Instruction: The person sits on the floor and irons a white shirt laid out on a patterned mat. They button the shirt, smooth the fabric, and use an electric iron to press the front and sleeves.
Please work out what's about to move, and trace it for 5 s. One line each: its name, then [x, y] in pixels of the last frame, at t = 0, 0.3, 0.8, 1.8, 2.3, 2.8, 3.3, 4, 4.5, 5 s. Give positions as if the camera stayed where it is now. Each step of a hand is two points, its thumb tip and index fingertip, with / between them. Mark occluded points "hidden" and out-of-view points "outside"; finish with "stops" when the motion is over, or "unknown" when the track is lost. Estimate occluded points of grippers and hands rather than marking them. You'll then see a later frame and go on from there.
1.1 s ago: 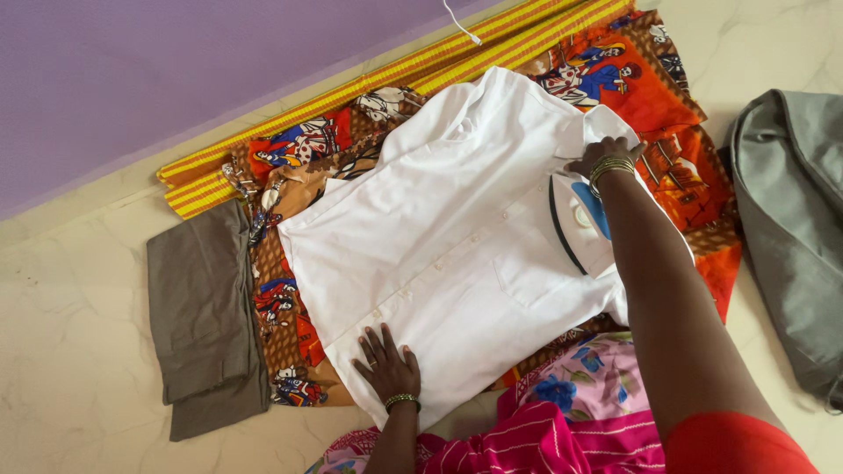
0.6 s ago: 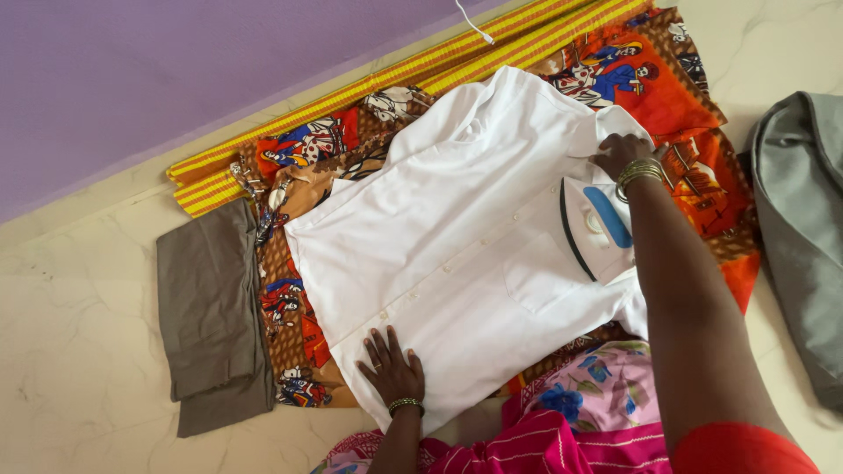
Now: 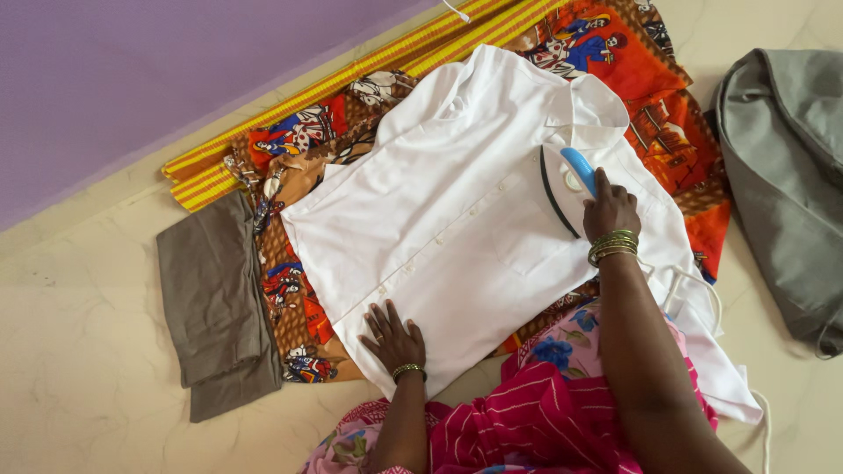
white and blue electric iron: [570, 184] [570, 167] [581, 187] [548, 204] [564, 217] [574, 241] [588, 273] [569, 256] [505, 297] [491, 284]
left hand: [408, 321]/[385, 300] [409, 322]/[386, 301] [407, 324]/[383, 303] [414, 327]/[387, 305] [466, 381]/[454, 374] [460, 378]/[447, 384] [440, 378]/[429, 382] [412, 376]/[406, 378] [412, 379]/[403, 384] [413, 381]/[407, 376]
right hand: [583, 203]/[599, 167] [577, 187]/[592, 154] [593, 205]/[607, 171] [571, 219]/[586, 191] [611, 210]/[602, 198] [612, 227]/[600, 220] [619, 255]/[603, 247] [610, 253]/[596, 239] [534, 300]/[523, 278] [514, 309]/[512, 272]

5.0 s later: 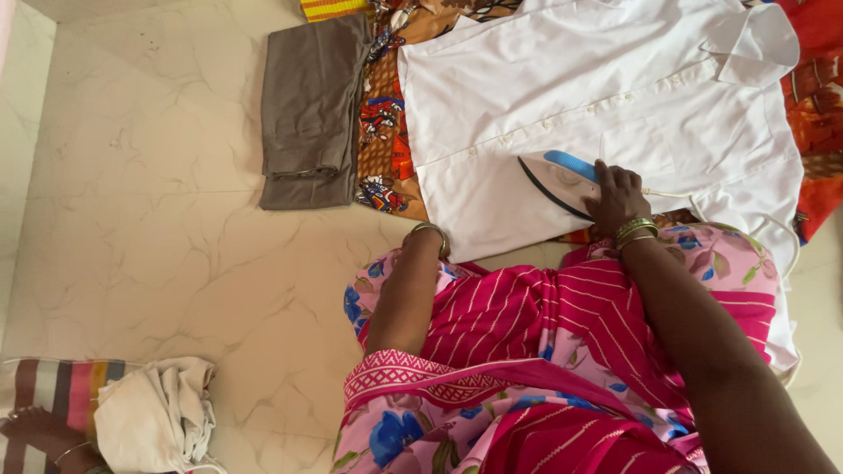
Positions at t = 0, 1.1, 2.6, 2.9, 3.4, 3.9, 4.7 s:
white and blue electric iron: [565, 180] [463, 176] [647, 160] [676, 145] [673, 136] [535, 158] [427, 110]
left hand: [458, 250]/[451, 247] [468, 223]/[460, 223] [449, 233]/[446, 216] [450, 234]/[445, 217] [454, 206]/[449, 189] [456, 189]/[445, 167] [437, 181]/[425, 177]
right hand: [588, 201]/[600, 164] [485, 196]/[482, 160] [644, 188]/[667, 145] [661, 165]/[691, 127] [657, 164]/[697, 123] [548, 189]/[555, 151] [434, 139]/[431, 102]

